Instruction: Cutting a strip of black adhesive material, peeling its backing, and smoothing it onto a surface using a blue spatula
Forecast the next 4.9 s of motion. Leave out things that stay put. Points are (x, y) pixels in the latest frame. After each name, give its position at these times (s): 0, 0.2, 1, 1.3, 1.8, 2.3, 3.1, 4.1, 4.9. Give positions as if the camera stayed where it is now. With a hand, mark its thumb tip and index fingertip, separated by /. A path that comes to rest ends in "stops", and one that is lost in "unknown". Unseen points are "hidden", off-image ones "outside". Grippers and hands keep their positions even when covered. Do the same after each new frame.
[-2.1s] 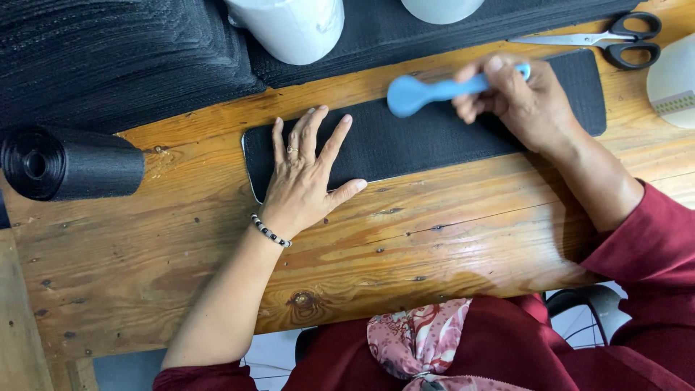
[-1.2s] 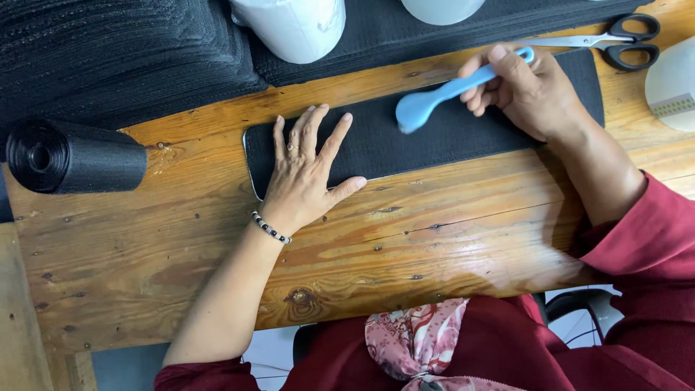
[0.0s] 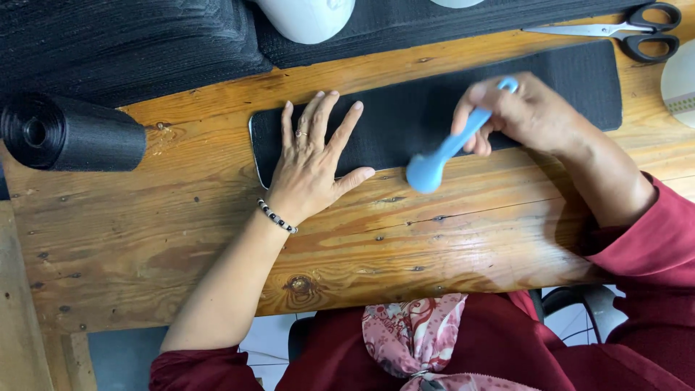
light blue plastic brush (spatula): (456, 141) (464, 84) (446, 132) (444, 65) (428, 76) (421, 109) (425, 100) (459, 94) (434, 112)
black strip with white backing: (434, 116) (434, 116) (434, 116) (434, 116) (434, 116) (434, 116) (434, 116) (458, 122) (454, 124)
left hand: (373, 170)/(359, 106) (372, 170)/(359, 107) (370, 170)/(359, 107) (371, 170)/(360, 108) (370, 171)/(359, 109) (371, 170)/(359, 107) (371, 171)/(360, 109) (365, 181)/(343, 109) (366, 180)/(346, 112)
right hand: (476, 83)/(457, 121) (504, 43)/(471, 75) (470, 77)/(449, 115) (484, 38)/(453, 57) (464, 48)/(436, 67) (452, 65)/(427, 96) (457, 59)/(430, 89) (493, 53)/(468, 82) (463, 65)/(440, 96)

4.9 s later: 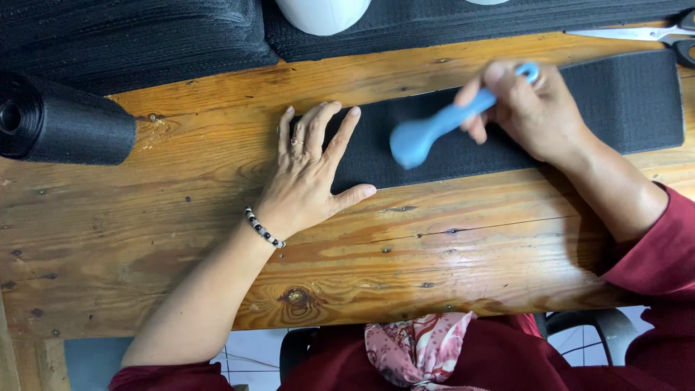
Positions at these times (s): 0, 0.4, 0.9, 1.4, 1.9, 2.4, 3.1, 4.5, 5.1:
light blue plastic brush (spatula): (454, 117) (449, 142) (445, 136) (438, 114) (427, 91) (426, 85) (412, 109) (401, 99) (401, 99)
left hand: (376, 188)/(358, 113) (375, 188)/(357, 113) (376, 188)/(357, 112) (377, 188)/(357, 113) (376, 188)/(358, 113) (377, 189)/(356, 115) (379, 194)/(342, 99) (324, 150)/(314, 99) (304, 152)/(283, 122)
right hand: (489, 68)/(461, 100) (473, 85)/(452, 126) (469, 84)/(446, 123) (476, 73)/(446, 103) (466, 60)/(437, 80) (463, 55)/(431, 75) (447, 70)/(418, 101) (441, 73)/(412, 88) (439, 76)/(410, 89)

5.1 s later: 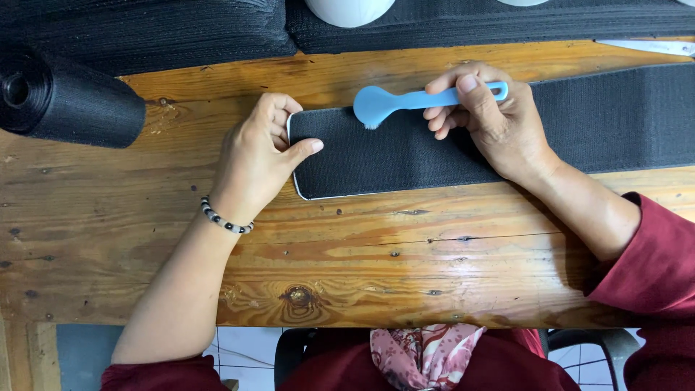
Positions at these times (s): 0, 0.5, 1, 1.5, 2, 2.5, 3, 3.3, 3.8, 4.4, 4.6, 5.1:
light blue plastic brush (spatula): (421, 100) (423, 99) (421, 107) (401, 124) (398, 147) (381, 165) (372, 166) (368, 136) (361, 145) (356, 177) (353, 142) (350, 171)
left hand: (316, 149)/(296, 116) (307, 135)/(306, 104) (309, 135)/(307, 106) (311, 133)/(306, 107) (308, 132)/(303, 108) (306, 129)/(302, 109) (307, 131)/(302, 108) (306, 130)/(301, 108) (300, 121)/(303, 105) (294, 119)/(302, 105) stops
right hand: (464, 78)/(432, 90) (462, 78)/(433, 88) (460, 79)/(429, 98) (439, 95)/(409, 114) (433, 112)/(409, 131) (400, 123)/(381, 143) (389, 132)/(370, 150) (397, 119)/(374, 127) (386, 137)/(364, 137) (373, 166)/(355, 168) (379, 138)/(357, 134) (371, 160)/(349, 153)

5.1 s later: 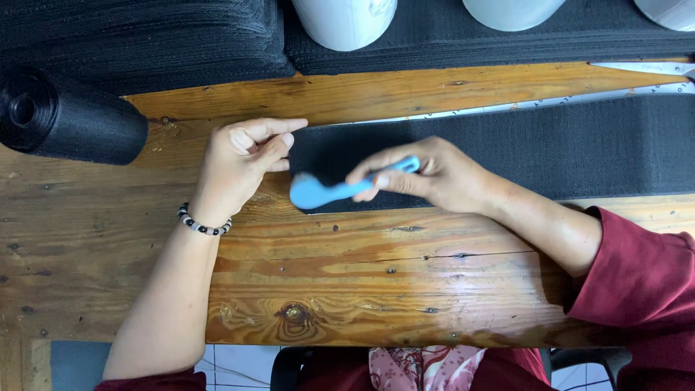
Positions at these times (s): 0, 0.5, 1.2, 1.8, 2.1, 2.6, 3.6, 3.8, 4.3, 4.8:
light blue plastic brush (spatula): (347, 188) (354, 190) (377, 136) (377, 181) (374, 179) (376, 145) (375, 158) (372, 149) (367, 185) (363, 173)
left hand: (292, 139)/(301, 122) (294, 142)/(302, 125) (307, 147)/(307, 141) (303, 150)/(303, 143) (306, 144)/(305, 140) (305, 143)/(303, 140) (306, 138)/(300, 138) stops
right hand: (368, 177)/(347, 170) (371, 175)/(354, 178) (409, 118)/(383, 133) (395, 144)/(376, 170) (392, 143)/(372, 167) (406, 126)/(383, 130) (406, 138)/(385, 146) (404, 134)/(383, 141) (389, 163)/(372, 163) (389, 159)/(370, 156)

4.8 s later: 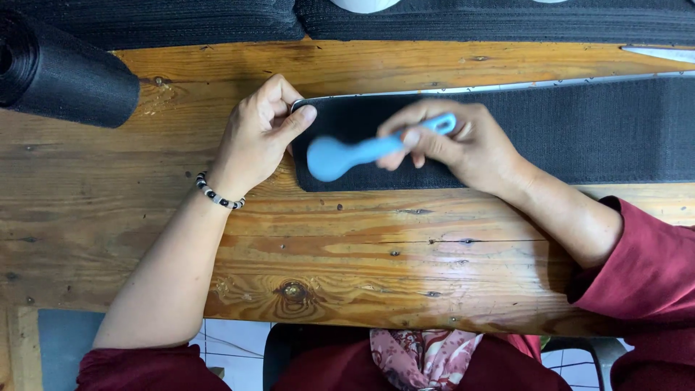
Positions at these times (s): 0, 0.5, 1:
light blue plastic brush (spatula): (374, 150) (372, 162) (363, 176)
right hand: (402, 137)/(382, 132) (396, 146)/(396, 139) (384, 165)/(392, 161)

